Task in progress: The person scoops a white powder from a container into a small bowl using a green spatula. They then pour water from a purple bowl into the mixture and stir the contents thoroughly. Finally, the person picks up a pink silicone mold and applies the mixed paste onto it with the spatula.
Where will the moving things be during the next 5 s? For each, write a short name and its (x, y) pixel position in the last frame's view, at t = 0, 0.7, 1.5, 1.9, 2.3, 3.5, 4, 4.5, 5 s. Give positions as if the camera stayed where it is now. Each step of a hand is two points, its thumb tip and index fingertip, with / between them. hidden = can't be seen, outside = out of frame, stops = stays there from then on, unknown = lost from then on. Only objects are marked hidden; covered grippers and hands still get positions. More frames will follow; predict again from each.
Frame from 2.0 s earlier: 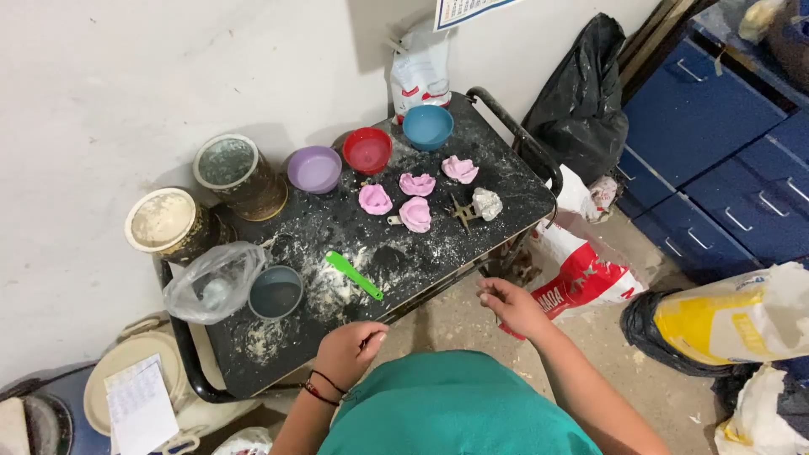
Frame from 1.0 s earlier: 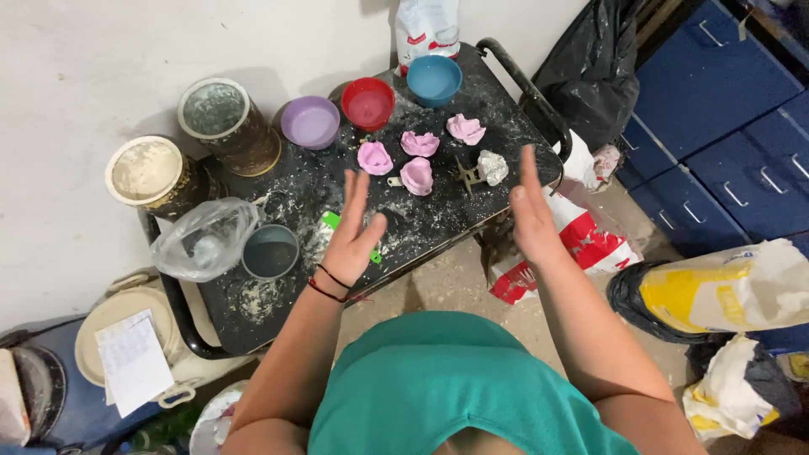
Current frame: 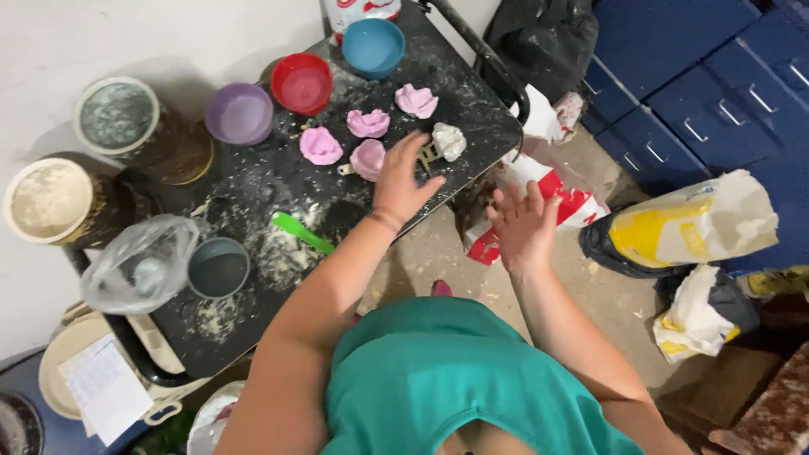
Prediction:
pale pink dental mold: (449, 142) (451, 141) (382, 194) (367, 209) (358, 224) (375, 231) (371, 234) (375, 237) (365, 230)
green and yellow dental cast on metal articulator: (429, 154) (420, 170) (405, 197) (394, 209) (385, 221) (402, 228) (446, 218) (501, 189) (440, 172)
left hand: (444, 181)/(427, 134) (452, 162)/(437, 131) (400, 237)/(388, 143) (389, 252)/(381, 164) (383, 269)/(377, 171) (391, 271)/(391, 191) (379, 270)/(377, 192) (384, 275)/(383, 191) (378, 253)/(352, 188)
right hand: (564, 199)/(533, 184) (494, 193)/(487, 183) (410, 218)/(418, 194) (415, 228)/(415, 200) (405, 234)/(412, 212) (420, 234)/(424, 221) (451, 229)/(440, 203) (471, 206)/(462, 178) (427, 187)/(433, 178)

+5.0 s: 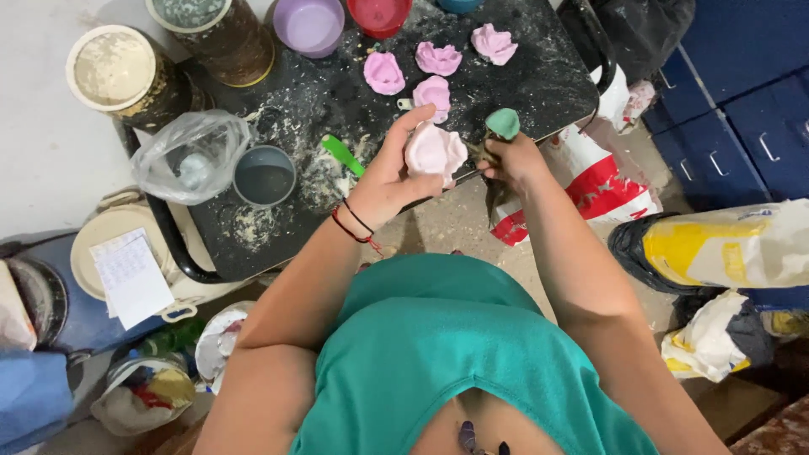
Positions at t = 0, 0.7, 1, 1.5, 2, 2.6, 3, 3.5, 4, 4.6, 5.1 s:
pale pink dental mold: (435, 154) (425, 161) (442, 163) (441, 165) (434, 151) (498, 161) (552, 143) (477, 116) (490, 93) (540, 98) (591, 94)
green and yellow dental cast on metal articulator: (501, 129) (487, 117) (487, 117) (487, 117) (487, 117) (487, 117) (487, 117) (491, 115) (534, 130) (725, 220) outside
small pale pink scrap of mold material: hidden hidden hidden hidden (516, 141) (559, 231) (594, 126) hidden hidden hidden hidden
left hand: (443, 181)/(431, 107) (432, 158)/(434, 132) (447, 164)/(451, 134) (450, 155)/(453, 146) (439, 141)/(441, 130) (458, 169)/(461, 155) (496, 159)/(488, 153) (461, 156)/(418, 120) (471, 138)/(457, 82) (484, 143)/(485, 80) (622, 190)/(604, 162)
right hand: (485, 142)/(491, 134) (472, 140)/(467, 122) (460, 165)/(454, 142) (462, 153)/(461, 148) (529, 128)/(532, 124) (562, 225)/(565, 217) (603, 147)/(612, 143) (489, 139)/(506, 100) (522, 142)/(535, 109) (703, 226)/(741, 205) (790, 237)/outside

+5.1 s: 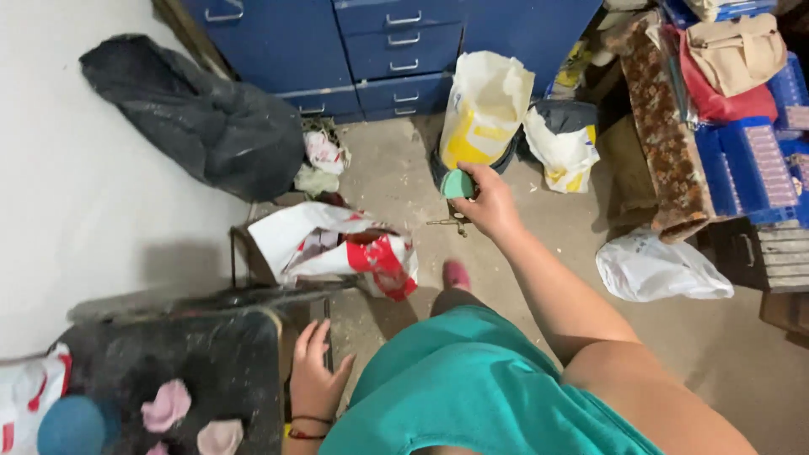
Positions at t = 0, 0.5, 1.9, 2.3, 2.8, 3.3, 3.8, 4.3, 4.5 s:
green and yellow dental cast on metal articulator: (458, 191) (565, 27) outside outside hidden hidden hidden hidden hidden
left hand: (354, 350)/(329, 322) (461, 164)/(447, 144) outside (567, 44)/(546, 45) (557, 343)/(564, 347) outside outside outside outside
right hand: (457, 200)/(459, 165) (558, 47)/(566, 10) outside outside (422, 130)/(413, 130) (394, 346)/(376, 340) outside outside outside

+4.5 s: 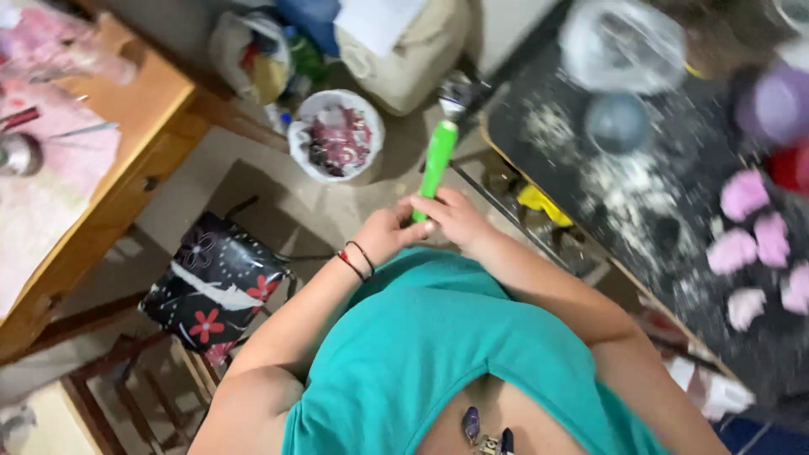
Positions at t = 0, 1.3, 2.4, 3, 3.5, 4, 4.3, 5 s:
green spatula: (435, 167) (269, 136) (604, 127) (684, 260) (752, 312) outside (791, 332) (748, 219)
small gray mixing bowl: (617, 124) (617, 124) (641, 119) (724, 251) (785, 259) stops
dark canister of white powder: hidden hidden hidden hidden (708, 12) outside outside (689, 195)
left hand: (430, 223)/(425, 225) (295, 177)/(304, 203) (465, 189)/(469, 184) (596, 248)/(599, 241) outside outside (750, 52)/outside (654, 211)/(678, 184)
right hand: (409, 196)/(409, 196) (327, 113)/(303, 78) (574, 139)/(585, 129) (661, 275)/(668, 267) (710, 341)/(737, 332) (760, 365)/(771, 372) (780, 367)/(785, 370) (720, 227)/(733, 215)

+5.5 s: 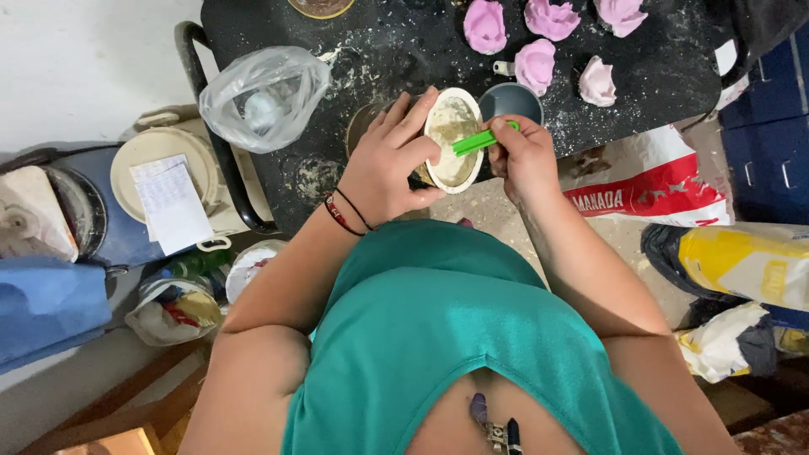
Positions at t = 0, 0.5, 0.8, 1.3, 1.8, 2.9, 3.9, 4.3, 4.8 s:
green spatula: (478, 140) (495, 134) (561, 117) (550, 126) (468, 143) (539, 119) (464, 143) (476, 139) (550, 114)
left hand: (440, 189)/(426, 165) (439, 183)/(425, 160) (437, 171)/(420, 150) (430, 176)/(412, 156) (444, 188)/(429, 164) (430, 172)/(413, 154) (441, 190)/(427, 170) (442, 189)/(426, 169) (442, 179)/(422, 161)
right hand: (495, 121)/(489, 129) (526, 115)/(514, 120) (613, 104)/(602, 109) (572, 149)/(565, 140) (477, 127)/(468, 130) (561, 118)/(557, 112) (460, 148)/(454, 136) (494, 123)/(483, 127) (593, 101)/(580, 103)

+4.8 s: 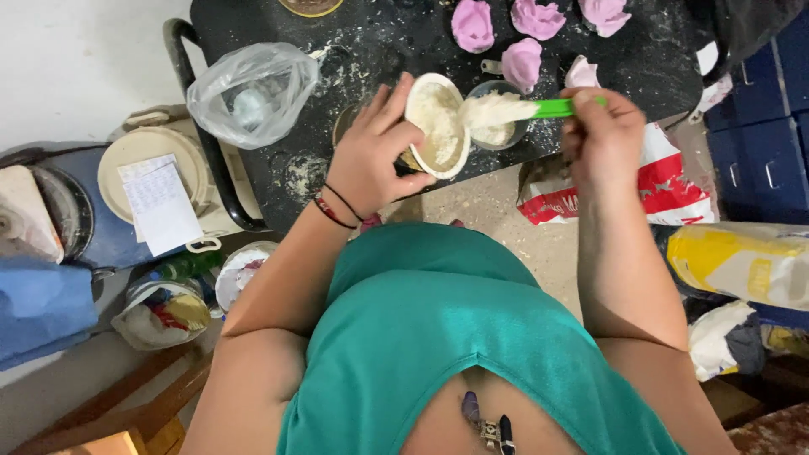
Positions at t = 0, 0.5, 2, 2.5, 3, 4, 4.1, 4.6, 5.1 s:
green spatula: (537, 109) (522, 117) (534, 121) (450, 127) stops
small gray mixing bowl: (497, 118) (497, 118) (496, 116) (422, 127) (418, 131) (423, 122) stops
dark canister of white powder: (423, 126) (420, 127) (256, 38) outside outside (194, 9) stops
purple bowl: hidden hidden outside outside outside (450, 6) (455, 17) (475, 73) (471, 75)
left hand: (432, 172)/(411, 154) (422, 170)/(405, 155) (244, 118)/(215, 78) outside (194, 8)/outside (391, 112)/(399, 95) (391, 112)/(399, 93) (385, 127)/(384, 102) (382, 144)/(380, 113)
right hand: (578, 94)/(566, 96) (525, 119)/(522, 112) (530, 117)/(522, 145) (458, 119)/(447, 130) outside (469, 62)/(483, 44) (474, 72)/(488, 54) (495, 121)/(507, 102) (494, 123)/(504, 105)

